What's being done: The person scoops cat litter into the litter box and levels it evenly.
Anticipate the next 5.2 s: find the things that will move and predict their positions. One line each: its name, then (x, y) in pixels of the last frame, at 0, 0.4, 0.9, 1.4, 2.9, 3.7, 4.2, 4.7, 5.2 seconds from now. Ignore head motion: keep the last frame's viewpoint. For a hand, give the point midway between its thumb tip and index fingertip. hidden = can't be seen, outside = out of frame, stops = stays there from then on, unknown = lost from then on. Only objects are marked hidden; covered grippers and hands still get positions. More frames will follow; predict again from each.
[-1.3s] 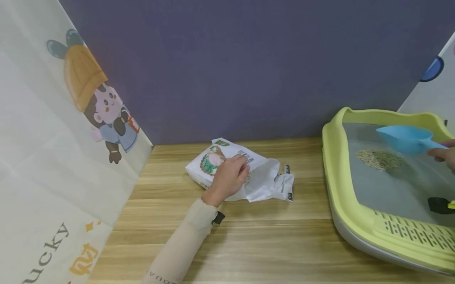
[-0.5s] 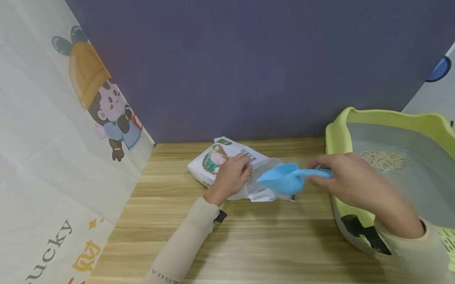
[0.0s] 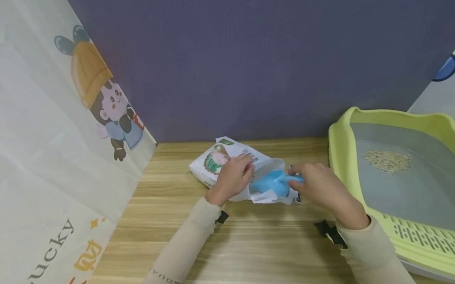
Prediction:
blue plastic scoop: (274, 183) (274, 182) (271, 179) (267, 177) (264, 174) (266, 177) (267, 176) (267, 176) (270, 176)
right hand: (291, 179) (290, 180) (286, 177) (282, 175) (280, 180) (285, 188) (282, 188) (288, 188) (291, 189)

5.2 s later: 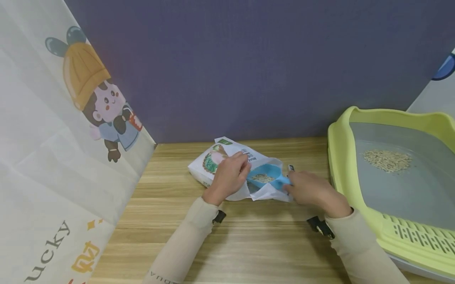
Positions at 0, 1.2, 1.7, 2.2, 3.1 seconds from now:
blue plastic scoop: (267, 177) (293, 178) (308, 157) (318, 142) (335, 137)
left hand: (249, 168) (243, 176) (247, 172) stops
right hand: (288, 189) (322, 193) (336, 175) (345, 163) (361, 159)

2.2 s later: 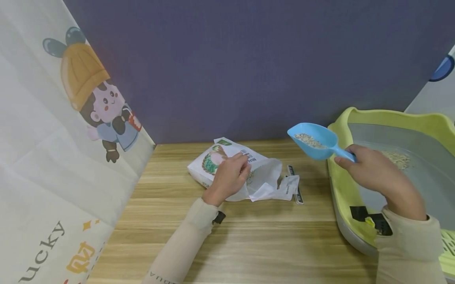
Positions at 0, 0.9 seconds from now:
blue plastic scoop: (317, 141) (335, 136)
right hand: (345, 162) (361, 157)

